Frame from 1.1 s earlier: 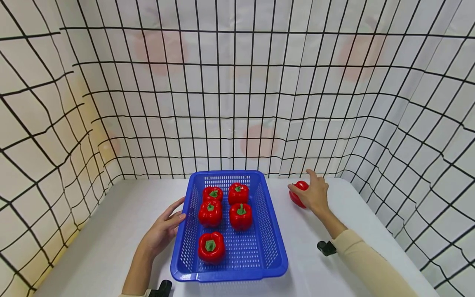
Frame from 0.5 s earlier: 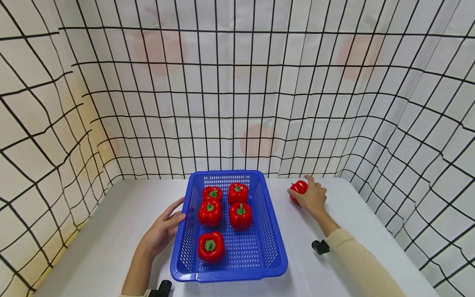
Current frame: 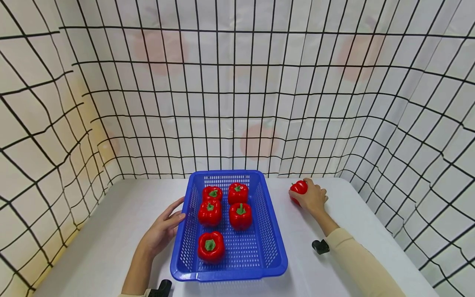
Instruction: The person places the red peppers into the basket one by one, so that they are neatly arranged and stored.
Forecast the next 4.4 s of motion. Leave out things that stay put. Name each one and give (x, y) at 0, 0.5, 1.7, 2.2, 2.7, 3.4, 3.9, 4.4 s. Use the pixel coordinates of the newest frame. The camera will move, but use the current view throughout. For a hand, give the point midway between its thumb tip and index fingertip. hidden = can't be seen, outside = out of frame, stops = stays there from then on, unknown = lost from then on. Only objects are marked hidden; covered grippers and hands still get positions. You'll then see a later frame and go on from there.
red bell pepper: (299, 192) (300, 191) (290, 186) (280, 184) (267, 185) (249, 211) (245, 225) (244, 234)
right hand: (302, 186) (302, 185) (294, 180) (285, 181) (271, 184) (252, 209) (249, 222) (249, 231)

